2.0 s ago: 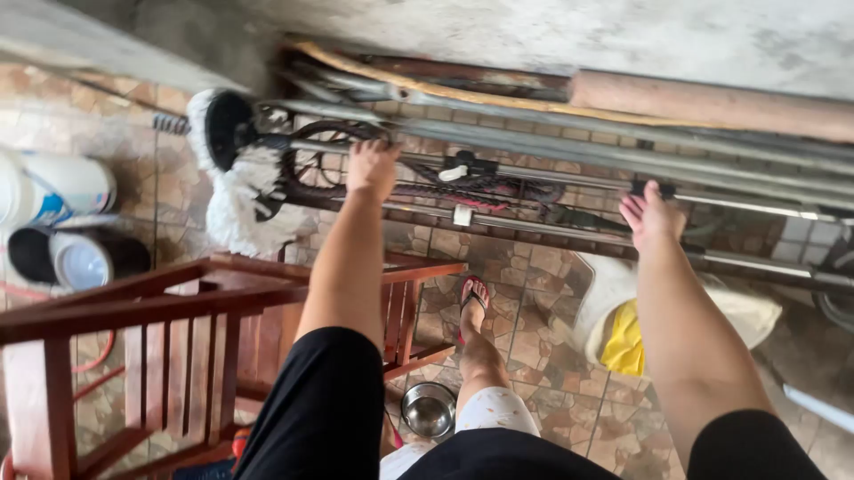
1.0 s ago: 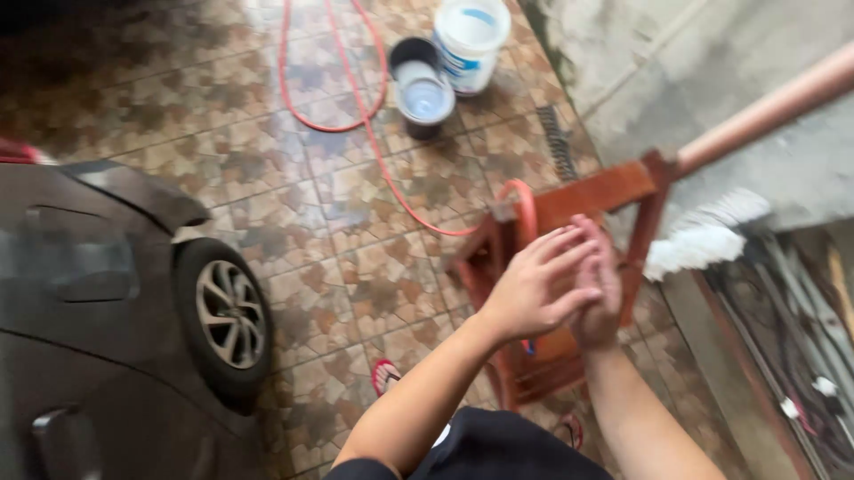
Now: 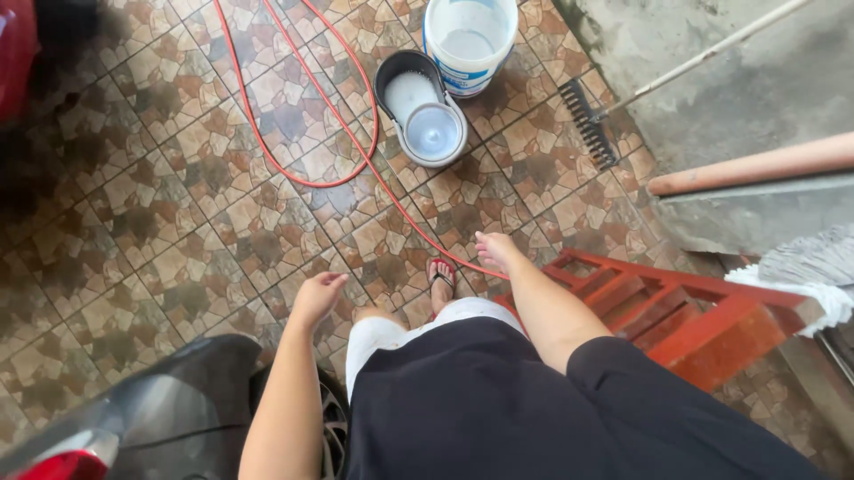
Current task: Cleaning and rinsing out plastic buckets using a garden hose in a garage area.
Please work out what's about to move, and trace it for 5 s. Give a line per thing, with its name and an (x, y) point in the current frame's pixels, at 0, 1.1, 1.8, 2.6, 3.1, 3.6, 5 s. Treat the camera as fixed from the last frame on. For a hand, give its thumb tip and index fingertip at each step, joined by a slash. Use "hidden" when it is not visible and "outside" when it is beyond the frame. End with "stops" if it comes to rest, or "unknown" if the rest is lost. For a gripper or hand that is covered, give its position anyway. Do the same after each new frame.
black and grey spin mop bucket: (420, 109) (422, 109) (396, 97) outside outside outside outside
left hand: (347, 280)/(344, 279) (382, 95)/(369, 86) (348, 91)/(340, 88) outside outside outside outside
right hand: (479, 231)/(479, 237) (456, 153)/(474, 157) (445, 135)/(459, 134) outside outside outside outside

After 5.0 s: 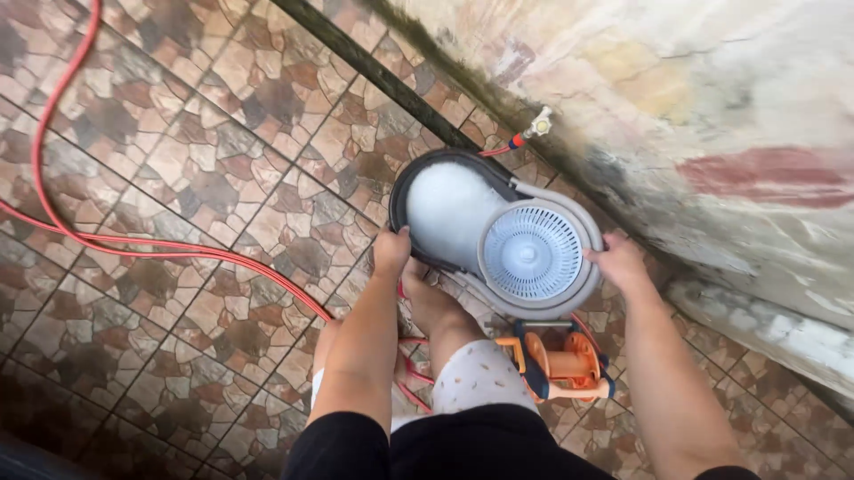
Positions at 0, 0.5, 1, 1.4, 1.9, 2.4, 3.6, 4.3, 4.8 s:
black and grey spin mop bucket: (491, 235) (477, 185) (474, 161) (471, 155) (472, 147) (473, 124) (501, 83) outside outside
left hand: (403, 226)/(394, 230) (401, 168)/(397, 179) (399, 154)/(393, 168) (393, 143)/(387, 156) (385, 144)/(387, 154) (392, 135)/(394, 145) (392, 115)/(392, 120) (280, 114)/(295, 119) (125, 86)/(152, 101)
right hand: (583, 252)/(597, 243) (547, 196)/(558, 196) (535, 161)/(544, 164) (528, 138)/(538, 142) (520, 93)/(532, 99) (513, 41)/(522, 46) unknown

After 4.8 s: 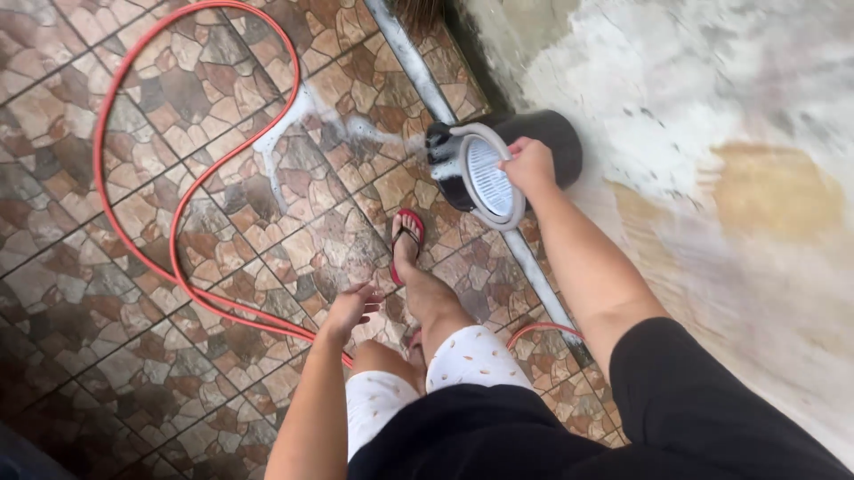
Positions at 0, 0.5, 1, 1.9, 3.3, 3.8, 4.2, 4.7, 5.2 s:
black and grey spin mop bucket: (502, 165) (439, 78) (433, 61) (413, 58) (439, 53) (438, 52) (438, 51) (433, 41) (433, 44)
left hand: (371, 283)/(376, 284) (372, 212)/(375, 216) (362, 202)/(366, 208) (361, 183)/(367, 193) (375, 171)/(381, 179) (366, 173)/(371, 181) (368, 178)/(372, 182) (362, 184)/(367, 192) (365, 185)/(368, 191)
right hand: (496, 165)/(510, 152) (447, 81)/(453, 70) (442, 54)/(452, 36) (417, 79)/(425, 50) (439, 62)/(447, 44) (435, 77)/(459, 42) (443, 74)/(450, 49) (438, 59)/(446, 34) (441, 76)/(464, 46)

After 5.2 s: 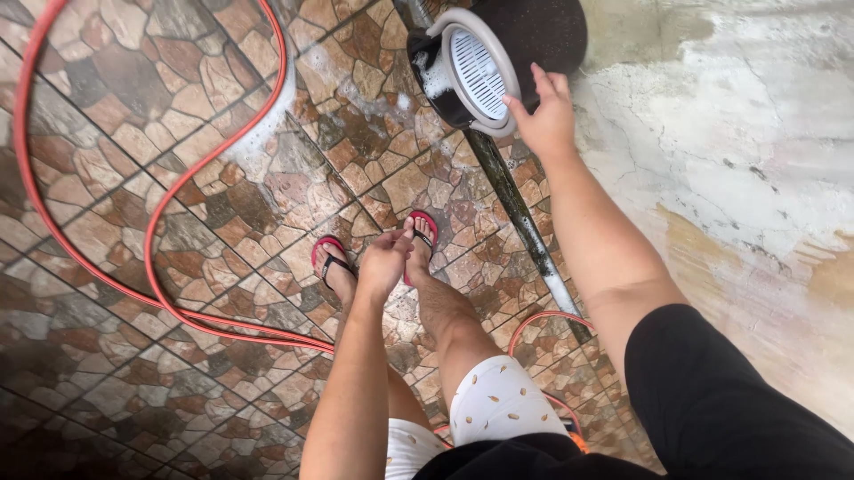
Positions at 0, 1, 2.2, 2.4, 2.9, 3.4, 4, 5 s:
left hand: (408, 237)/(408, 237) outside outside outside outside outside outside outside
right hand: (502, 103)/(532, 64) outside outside outside outside outside outside outside

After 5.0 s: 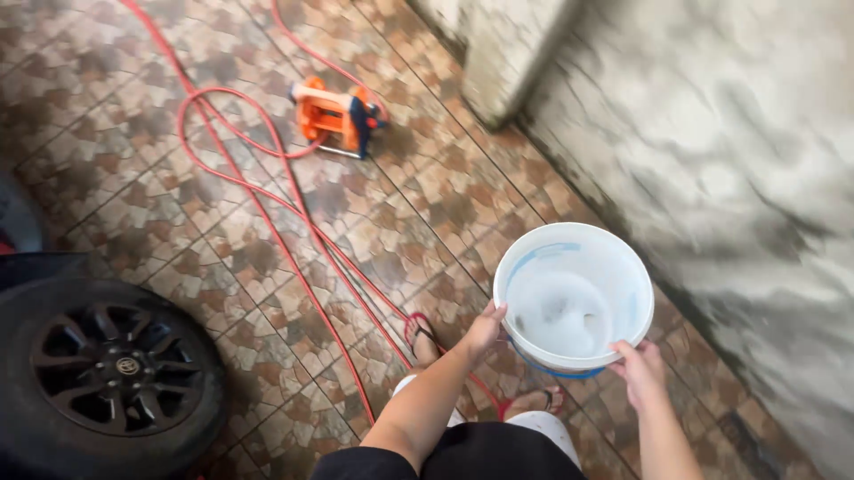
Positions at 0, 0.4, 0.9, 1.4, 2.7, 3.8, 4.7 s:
white detergent bucket with blue handle: (572, 301) (509, 184) (460, 109) (422, 47) (362, 8) outside outside
left hand: (505, 302)/(510, 294) (408, 183)/(423, 196) (204, 139)/(218, 153) (125, 7)/(143, 29) outside outside outside
right hand: (613, 341)/(615, 335) (529, 187)/(538, 181) (439, 42)/(452, 48) outside outside outside outside

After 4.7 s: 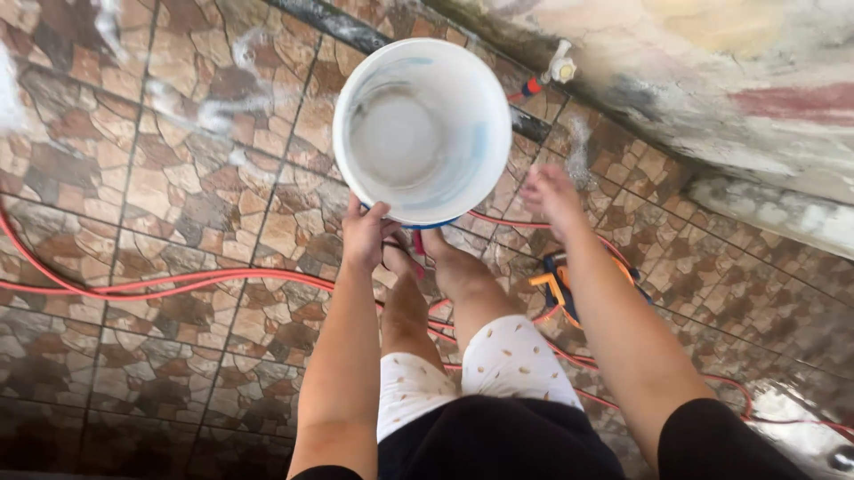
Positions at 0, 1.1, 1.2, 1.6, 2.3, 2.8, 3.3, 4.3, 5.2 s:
white detergent bucket with blue handle: (422, 132) (180, 11) (186, 18) (151, 20) (151, 20) hidden hidden hidden hidden
white tap knob: (563, 68) (565, 73) (567, 74) (549, 99) (549, 99) (549, 99) hidden hidden hidden
left hand: (387, 204)/(372, 180) (222, 19)/(238, 22) (214, 21)/(239, 28) (280, 182)/(275, 174) (382, 336)/(372, 325) (557, 398)/(544, 374) (668, 395)/(655, 382) (818, 459)/(808, 444) outside
right hand: (531, 172)/(539, 168) (560, 96)/(585, 78) (561, 96)/(587, 79) (497, 272)/(525, 270) outside outside outside outside outside

